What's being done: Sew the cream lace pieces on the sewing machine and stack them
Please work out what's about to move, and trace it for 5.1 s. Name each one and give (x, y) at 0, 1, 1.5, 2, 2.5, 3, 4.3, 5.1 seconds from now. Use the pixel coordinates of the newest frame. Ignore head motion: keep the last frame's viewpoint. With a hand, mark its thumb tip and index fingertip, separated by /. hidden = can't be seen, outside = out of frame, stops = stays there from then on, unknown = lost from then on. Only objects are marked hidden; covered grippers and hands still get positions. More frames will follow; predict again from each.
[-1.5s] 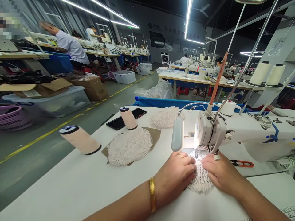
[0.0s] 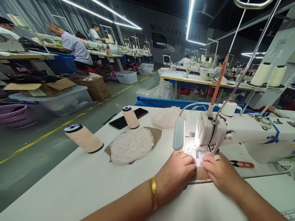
cream lace piece: (195, 153) (191, 149) (182, 171) (185, 179) (189, 178) (191, 183) (194, 176) (194, 171)
left hand: (192, 168)/(196, 173) (192, 164)/(190, 156) (182, 158)/(188, 156) (184, 172)/(183, 168) (192, 172)/(193, 166) (200, 169)/(188, 180) (193, 166)/(194, 172) (195, 163)/(196, 169)
right hand: (211, 167)/(202, 170) (212, 164)/(201, 161) (191, 182)/(182, 172) (197, 179)/(200, 184) (199, 169)/(203, 175) (199, 169)/(199, 171) (202, 163)/(202, 167) (207, 165)/(203, 172)

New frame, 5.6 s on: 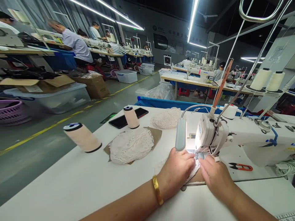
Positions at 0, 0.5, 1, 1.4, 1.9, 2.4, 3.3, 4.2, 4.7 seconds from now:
cream lace piece: (194, 169) (193, 168) (192, 164) (194, 158) (193, 159) (194, 164) (191, 158) (191, 153) (191, 153)
right hand: (206, 164)/(200, 166) (205, 163)/(199, 163) (204, 166)/(199, 169) (203, 159)/(200, 164) (201, 161)/(202, 168) (201, 170)/(202, 178) (205, 170)/(198, 171) (205, 165)/(199, 167) (201, 168)/(194, 164)

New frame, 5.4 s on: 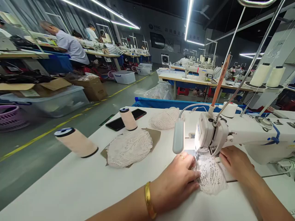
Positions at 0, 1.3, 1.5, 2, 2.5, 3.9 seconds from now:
cream lace piece: (210, 175) (203, 167) (202, 163) (202, 160) (200, 155) hidden
left hand: (197, 184)/(194, 183) (194, 174)/(198, 176) (195, 174)/(199, 178) (193, 171)/(198, 175) (193, 162)/(194, 167) unknown
right hand: (220, 154)/(222, 163) (212, 170)/(201, 171) (210, 173)/(200, 178) (210, 173)/(202, 178) (211, 168)/(202, 168) (207, 164)/(197, 160)

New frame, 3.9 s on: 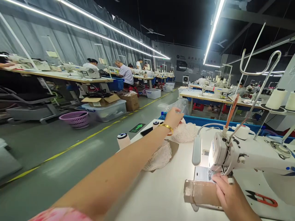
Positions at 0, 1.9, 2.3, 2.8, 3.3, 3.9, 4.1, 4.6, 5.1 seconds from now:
cream lace piece: (158, 155) outside (211, 218) (213, 220) (211, 217) (212, 214) (212, 215) outside (213, 218)
right hand: (221, 185)/(211, 179) (218, 218)/(202, 213) (211, 191)/(217, 203) (216, 201)/(213, 197) (219, 204)/(217, 207) (218, 208)/(213, 210) (217, 209)/(214, 216) outside (214, 185)/(215, 189)

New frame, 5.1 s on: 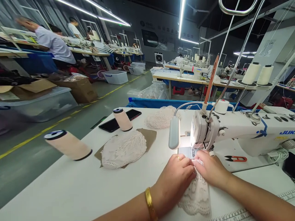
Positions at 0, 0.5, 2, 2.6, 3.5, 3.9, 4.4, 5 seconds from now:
cream lace piece: (196, 190) (197, 189) (199, 176) (197, 163) (195, 162) (196, 164) (196, 161) (198, 161)
left hand: (192, 170)/(190, 179) (192, 170)/(192, 175) (192, 167)/(193, 168) (183, 172)/(188, 178) (198, 173)/(195, 173) (197, 177)/(192, 187) (194, 171)/(195, 180) (193, 161)/(190, 170)
right hand: (197, 161)/(198, 164) (203, 169)/(195, 171) (203, 159)/(194, 158) (203, 172)/(199, 176) (202, 159)/(201, 164) (197, 180)/(201, 185) (198, 172)/(202, 179) (196, 168)/(195, 156)

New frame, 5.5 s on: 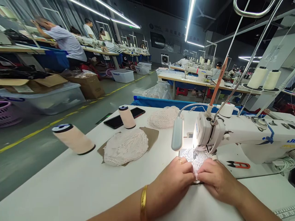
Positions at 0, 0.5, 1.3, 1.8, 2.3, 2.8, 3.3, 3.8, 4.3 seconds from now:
cream lace piece: (196, 162) (195, 158) (193, 151) (191, 147) (190, 151) (195, 178) (196, 178) (196, 170) (195, 160)
left hand: (192, 175)/(195, 184) (192, 172)/(195, 179) (190, 165)/(194, 171) (190, 160)/(192, 166) (189, 165)/(183, 169) (186, 166)/(185, 175) (192, 173)/(194, 175) (189, 167)/(191, 168) (192, 180)/(193, 188)
right hand: (204, 176)/(200, 185) (205, 172)/(199, 175) (207, 169)/(196, 168) (208, 166)/(196, 161) (207, 165)/(195, 161) (210, 168)/(204, 174) (206, 172)/(200, 178) (210, 170)/(199, 169) (203, 179)/(197, 186)

